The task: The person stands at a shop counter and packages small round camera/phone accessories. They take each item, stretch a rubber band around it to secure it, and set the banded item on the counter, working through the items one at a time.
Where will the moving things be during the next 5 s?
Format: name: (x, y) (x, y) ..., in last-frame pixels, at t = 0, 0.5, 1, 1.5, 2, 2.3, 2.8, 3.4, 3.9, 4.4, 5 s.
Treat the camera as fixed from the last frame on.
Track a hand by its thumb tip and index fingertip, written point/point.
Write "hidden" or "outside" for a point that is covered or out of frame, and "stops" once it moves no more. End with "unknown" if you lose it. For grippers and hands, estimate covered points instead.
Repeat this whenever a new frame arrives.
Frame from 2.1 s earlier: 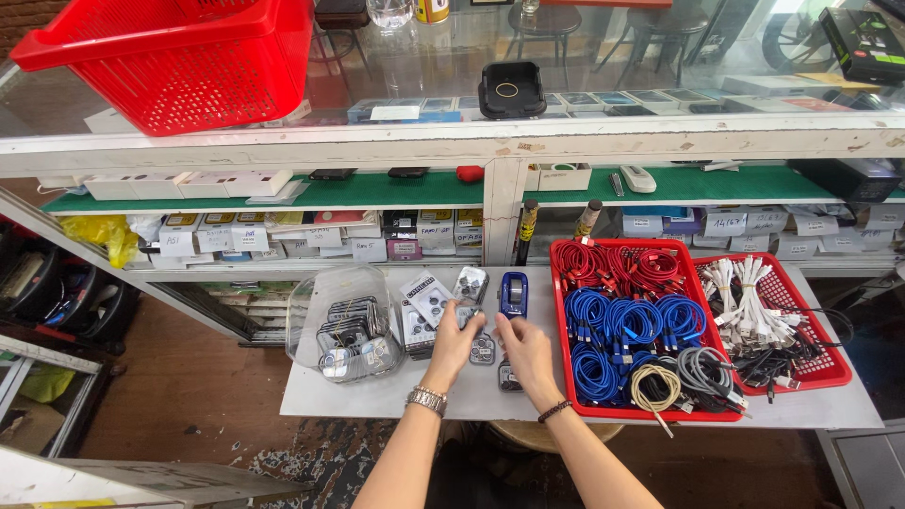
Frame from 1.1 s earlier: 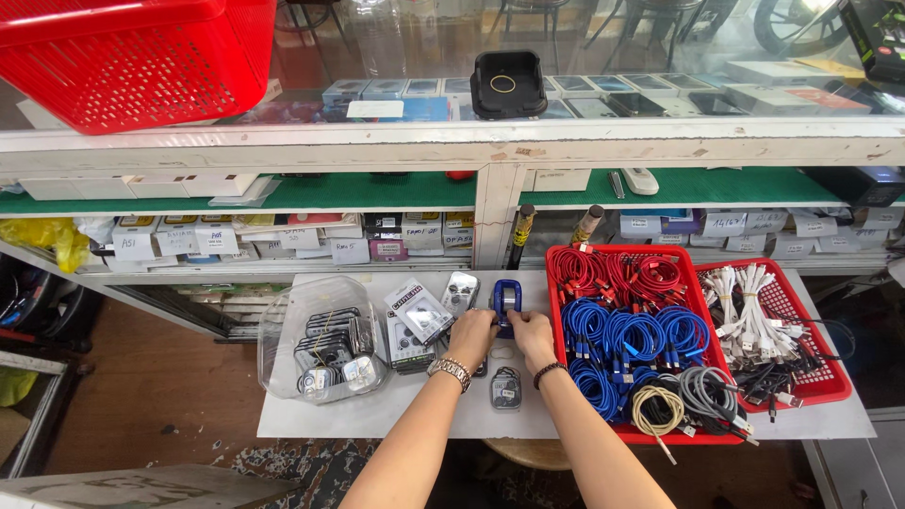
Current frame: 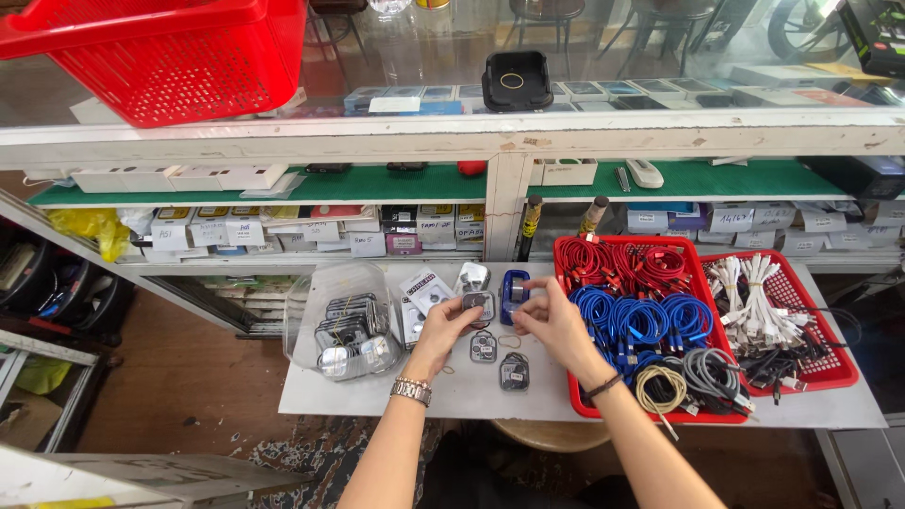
small clear lens protector case: (478, 307) (486, 325) (474, 319) (483, 317) (501, 345) (510, 368) hidden hidden hidden hidden hidden
small clear lens protector case: (482, 346) (482, 346) (482, 346) (482, 346) (482, 346) (483, 344) (481, 310) (499, 309) (498, 309) (484, 314) (489, 316)
left hand: (479, 310)/(485, 306) (490, 328)/(495, 320) (486, 315)/(483, 308) (493, 307)/(489, 302) (488, 324)/(480, 333) (494, 350)/(472, 339) (496, 316)/(489, 297) (505, 315)/(502, 298) (509, 313)/(502, 298) (477, 299)/(491, 294) (505, 325)/(501, 307)
right hand: (517, 317)/(523, 292) (506, 343)/(496, 282) (513, 320)/(511, 290) (509, 319)/(499, 314) (510, 347)/(512, 330) (514, 372)/(520, 352) (514, 293)/(526, 299) (513, 300)/(519, 311) (511, 309)/(515, 317) (511, 322)/(509, 324) (510, 337)/(513, 334)

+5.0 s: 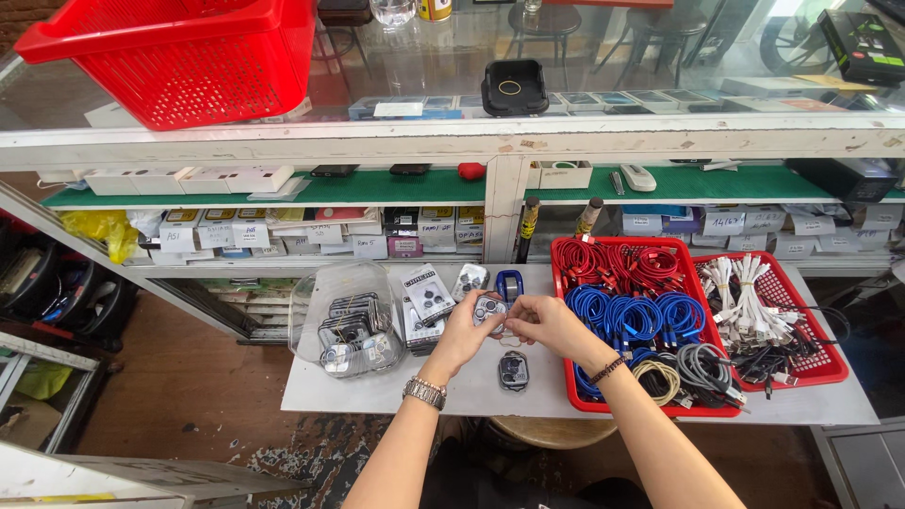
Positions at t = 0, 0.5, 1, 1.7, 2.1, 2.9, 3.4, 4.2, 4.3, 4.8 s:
left hand: (503, 315)/(499, 299) (493, 301)/(483, 294) (483, 305)/(478, 299) (506, 313)/(498, 296) (508, 307)/(503, 297) (485, 301)/(483, 286) (480, 318)/(493, 309) (487, 307)/(482, 298) (489, 306)/(483, 296) (486, 297)/(490, 293)
right hand: (508, 326)/(511, 323) (504, 320)/(504, 299) (497, 321)/(489, 315) (512, 287)/(521, 295) (514, 297)/(517, 309) (508, 309)/(509, 311) (496, 328)/(495, 305) (496, 321)/(495, 305) (496, 317)/(492, 306) (518, 298)/(505, 305)

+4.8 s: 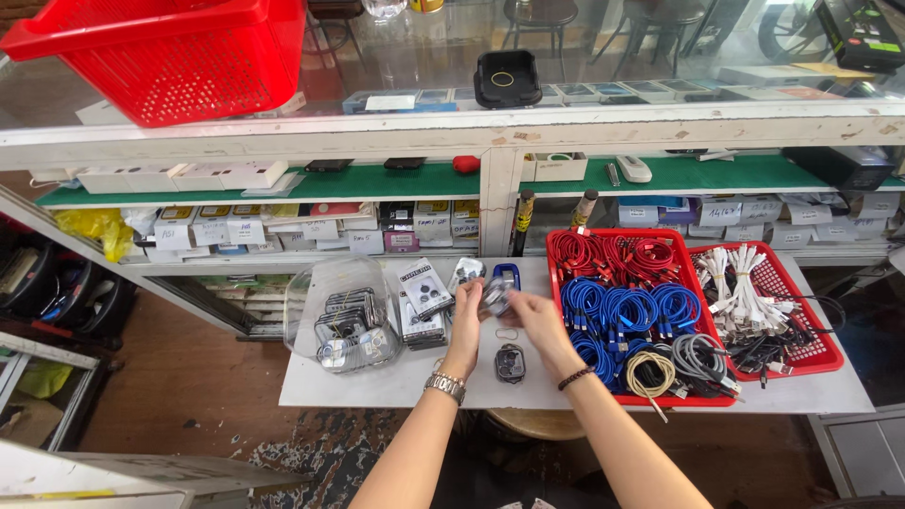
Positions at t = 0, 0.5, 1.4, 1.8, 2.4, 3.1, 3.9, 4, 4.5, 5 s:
small clear lens protector case: (495, 296) (523, 302) (506, 306) (503, 305) hidden hidden hidden hidden hidden hidden
stack of clear lens protector cases: (509, 363) (509, 359) (482, 317) (482, 311) (490, 328) (483, 343) (481, 340) (482, 340) (484, 344) (489, 346)
left hand: (480, 290)/(484, 286) (529, 372)/(508, 347) (476, 309)/(473, 294) (467, 307)/(473, 289) (482, 315)/(498, 305) (481, 354)/(478, 330) (472, 349)/(457, 317) (475, 347)/(455, 314) (479, 358)/(464, 315) (482, 358)/(475, 330)
right hand: (512, 291)/(499, 297) (534, 308)/(532, 312) (515, 310)/(514, 297) (513, 312)/(511, 297) (497, 315)/(483, 303) (489, 344)/(490, 313) (493, 346)/(490, 321) (491, 347)/(490, 325) (493, 355)/(492, 334) (495, 349)/(502, 315)

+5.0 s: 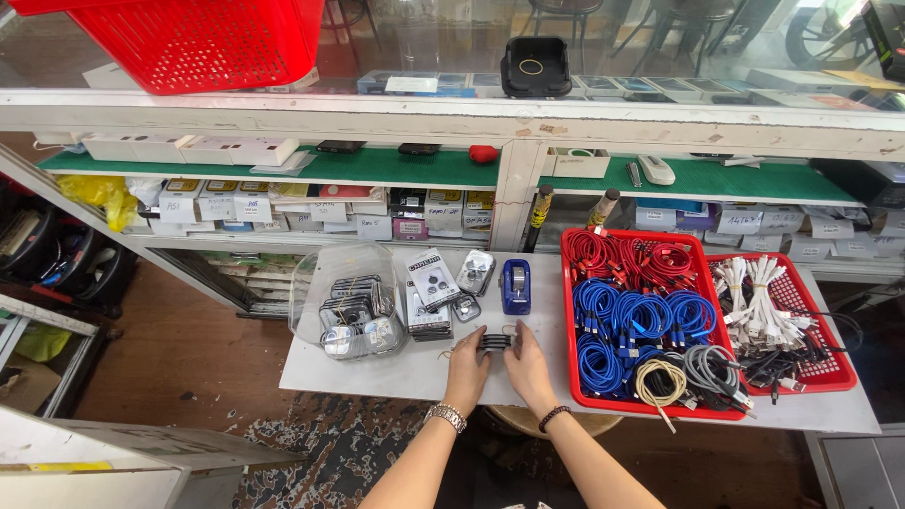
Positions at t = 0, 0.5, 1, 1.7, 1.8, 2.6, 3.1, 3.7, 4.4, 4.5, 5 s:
stack of clear lens protector cases: (495, 342) (491, 339) (487, 327) (486, 315) (486, 315) (490, 318) (486, 338) (483, 335) (480, 309) (478, 306) (488, 328)
left hand: (489, 354)/(484, 326) (485, 352)/(472, 310) (483, 329)/(484, 318) (469, 309)/(487, 297) (469, 309)/(487, 297) (472, 307)/(486, 300) (483, 348)/(483, 326) (479, 346)/(477, 312) (477, 312)/(476, 306) (476, 310)/(474, 303) (476, 331)/(489, 326)
right hand: (504, 347)/(512, 313) (493, 349)/(505, 311) (496, 334)/(497, 314) (503, 312)/(505, 302) (506, 311)/(507, 298) (503, 312)/(501, 295) (496, 347)/(499, 319) (490, 347)/(498, 313) (510, 311)/(512, 304) (511, 324)/(516, 315) (500, 332)/(492, 316)

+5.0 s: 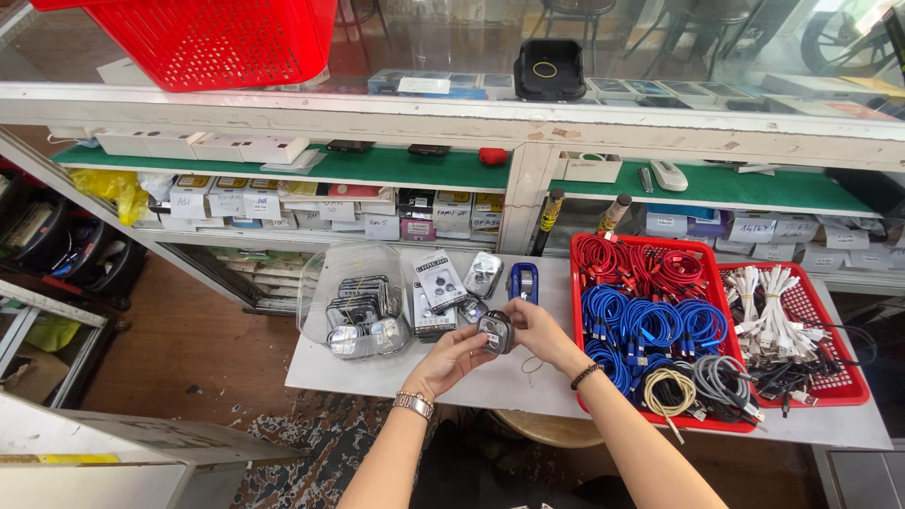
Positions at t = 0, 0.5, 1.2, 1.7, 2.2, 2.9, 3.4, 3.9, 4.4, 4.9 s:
stack of clear lens protector cases: (495, 332) (499, 339) (501, 348) (506, 359) (488, 342) (485, 345) (492, 349) stops
small clear lens protector case: (472, 308) (472, 308) (472, 308) (472, 308) (472, 308) (472, 308) (487, 298) (502, 300) stops
thin rubber band: (512, 320) (520, 315) (510, 349) (513, 349) hidden hidden hidden hidden hidden hidden
left hand: (483, 335)/(496, 330) (490, 341)/(493, 327) (495, 349)/(492, 337) (497, 357)/(497, 347) (489, 344)/(476, 331) (476, 341)/(469, 337) (488, 305)/(497, 303) (512, 297)/(513, 300) (513, 283)/(515, 283) (513, 283)/(514, 283)
right hand: (507, 337)/(499, 319) (546, 296)/(541, 303) (513, 352)/(518, 360) (516, 320)/(514, 342) (514, 332)/(525, 328) (473, 323)/(497, 297) (523, 300)/(535, 290) (522, 287)/(530, 295) (527, 291)/(533, 300) (521, 302)/(528, 319)

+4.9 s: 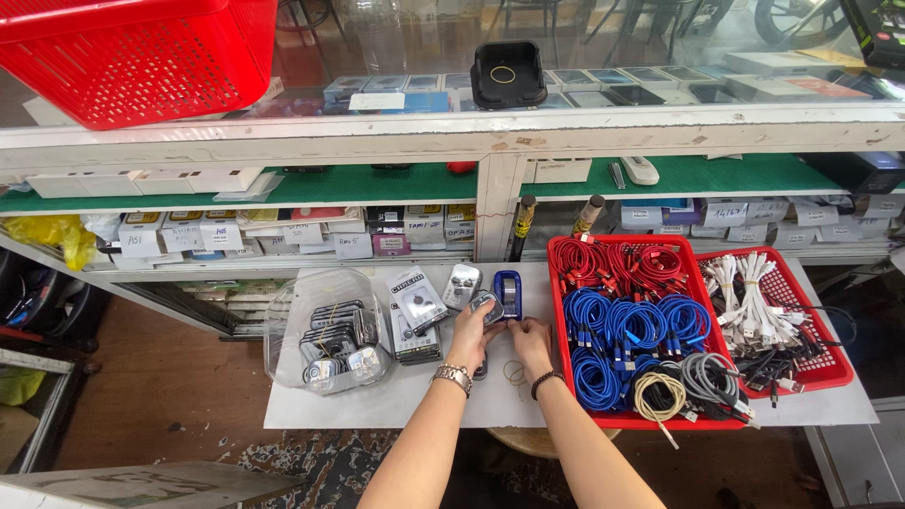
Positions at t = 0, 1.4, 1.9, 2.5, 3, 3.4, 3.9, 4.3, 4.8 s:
small clear lens protector case: (485, 307) (468, 319) (470, 327) (485, 314) (492, 313) (491, 312) (476, 315) (477, 324) (478, 322)
left hand: (493, 296)/(495, 295) (483, 321)/(479, 316) (481, 324)/(478, 321) (500, 325)/(493, 304) (503, 317)/(499, 309) (504, 317)/(500, 308) (475, 312)/(481, 307) (479, 320)/(485, 318) (493, 323)/(490, 319)
right hand: (504, 315)/(512, 331) (507, 325)/(506, 313) (492, 337)/(481, 334) (507, 294)/(511, 304) (510, 306)/(517, 315) (506, 318)/(515, 327) (504, 323)/(506, 318) (501, 335)/(492, 304) (502, 331)/(491, 298)

